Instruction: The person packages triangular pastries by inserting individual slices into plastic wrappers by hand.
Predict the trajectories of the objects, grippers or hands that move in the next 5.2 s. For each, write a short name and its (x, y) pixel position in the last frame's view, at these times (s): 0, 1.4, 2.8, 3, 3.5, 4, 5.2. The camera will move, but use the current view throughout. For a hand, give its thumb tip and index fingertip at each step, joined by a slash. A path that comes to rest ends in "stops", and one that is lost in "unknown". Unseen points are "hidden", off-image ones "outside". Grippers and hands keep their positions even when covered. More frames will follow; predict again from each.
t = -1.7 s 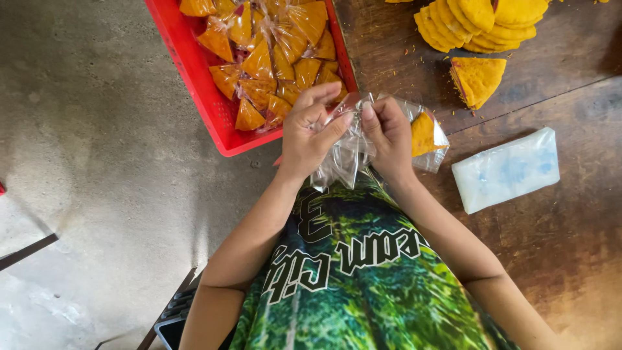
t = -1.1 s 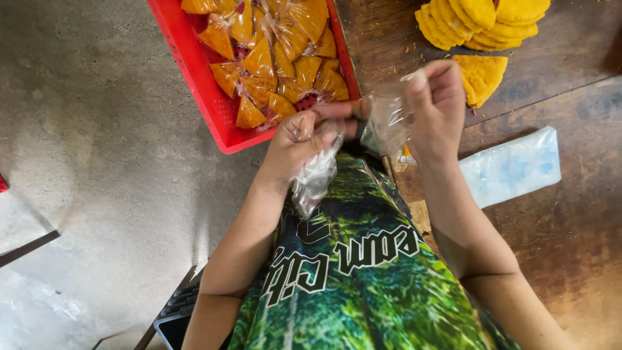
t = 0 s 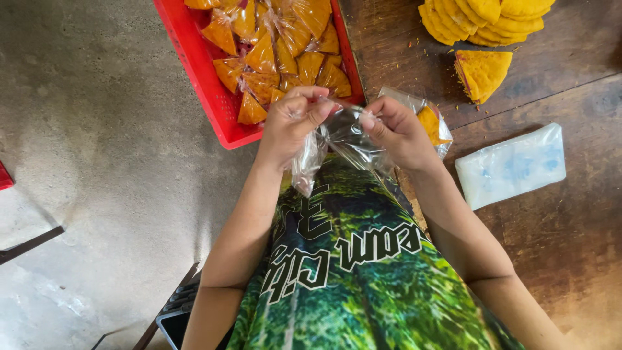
triangular yellow filled pastry: (483, 72) (483, 72) (414, 76) (348, 116) (349, 139) (350, 161) (360, 174)
clear plastic wrapper: (352, 136) (362, 114) (335, 107) (333, 111) (341, 136) (346, 150) (355, 165)
bunch of clear plastic wrappers: (307, 163) (274, 150) (309, 168) (321, 169) (307, 168) (289, 173) (305, 185)
left hand: (323, 108)/(322, 109) (337, 135)/(350, 123) (336, 128)/(341, 92) (334, 120)/(337, 96) (333, 133)/(346, 95) (329, 153)/(316, 140) (350, 149)/(353, 132)
right hand: (368, 121)/(367, 123) (376, 116)/(378, 90) (418, 97)/(421, 77) (354, 127)/(356, 106) (346, 145)/(342, 111) (354, 139)/(380, 144) (350, 152)/(347, 149)

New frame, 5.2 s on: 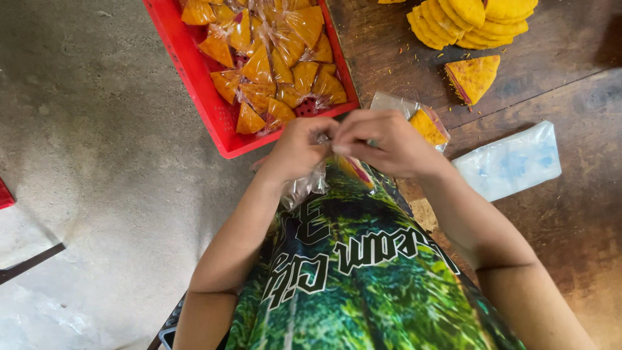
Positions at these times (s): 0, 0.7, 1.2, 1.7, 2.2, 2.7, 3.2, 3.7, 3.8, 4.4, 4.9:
triangular yellow filled pastry: (355, 170) (329, 95) (305, 25) hidden hidden hidden hidden hidden hidden hidden hidden
triangular yellow filled pastry: (474, 77) (474, 77) (474, 77) (474, 77) (474, 77) (474, 77) (474, 77) (474, 77) (474, 77) (469, 77) (495, 80)
clear plastic wrapper: (350, 163) (330, 153) (302, 27) hidden hidden hidden hidden hidden hidden hidden hidden
clear plastic wrapper: hidden hidden hidden (346, 114) (352, 79) (336, 136) (306, 109) (338, 127) (347, 129) (326, 117) (337, 117)
bunch of clear plastic wrappers: (302, 185) (309, 195) (301, 179) (290, 159) (318, 189) (315, 194) (309, 193) (320, 175) (330, 174) (259, 137) (267, 132)
left hand: (345, 149)/(347, 132) (345, 155)/(335, 147) (300, 136)/(281, 134) (255, 92)/(262, 104) (317, 118)/(315, 127) (334, 124)/(326, 134) (335, 131)/(334, 133) (321, 117)/(314, 124) (334, 134)/(332, 136) (307, 130)/(315, 99) (317, 130)/(326, 102)
right hand: (344, 150)/(341, 147) (337, 139)/(342, 142) (316, 140)/(317, 121) (383, 113)/(380, 117) (398, 94)/(399, 100) (343, 121)/(345, 108) (345, 129)/(346, 111) (363, 120)/(361, 115) (353, 127)/(357, 112) (451, 90)/(481, 61) (481, 89)/(501, 74)

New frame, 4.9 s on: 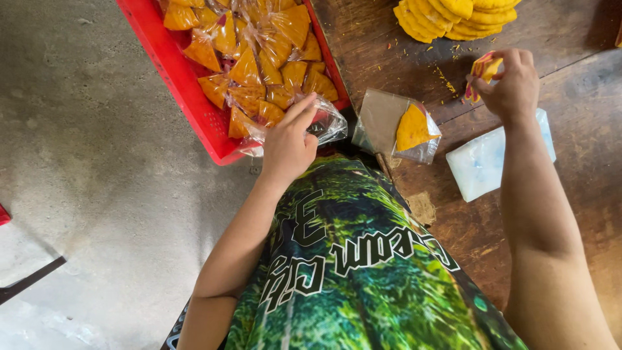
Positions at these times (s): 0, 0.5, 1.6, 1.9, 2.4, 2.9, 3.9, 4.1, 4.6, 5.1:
triangular yellow filled pastry: (488, 70) (499, 75) (322, 129) (328, 133) (324, 121) (341, 158) (352, 145) (338, 172) (327, 152) (317, 134)
triangular yellow filled pastry: (475, 80) (461, 75) stops
clear plastic wrapper: (326, 120) (320, 122) (307, 110) (300, 103) (321, 115) (340, 144) (331, 143) (330, 157) (321, 154) (307, 128)
bunch of clear plastic wrappers: (255, 139) (250, 145) (256, 142) (252, 136) (229, 136) (276, 182) (282, 191) (254, 156) (274, 193) (274, 198)
left hand: (305, 134)/(313, 104) (300, 135)/(307, 103) (304, 127)/(306, 90) (316, 129)/(322, 92) (309, 134)/(302, 100) (310, 137)/(319, 121) (332, 144)/(336, 130) (322, 147)/(322, 96) (336, 158)/(328, 149) (290, 134)/(289, 129)
right hand: (474, 80)/(494, 63) (509, 75)/(517, 62) (332, 145)/(331, 134) (332, 141)/(332, 128) (329, 149)/(347, 138) (344, 120)/(342, 111) (333, 158)/(332, 152) (319, 136)/(319, 133) (329, 139)/(334, 136) (315, 116)/(312, 115)

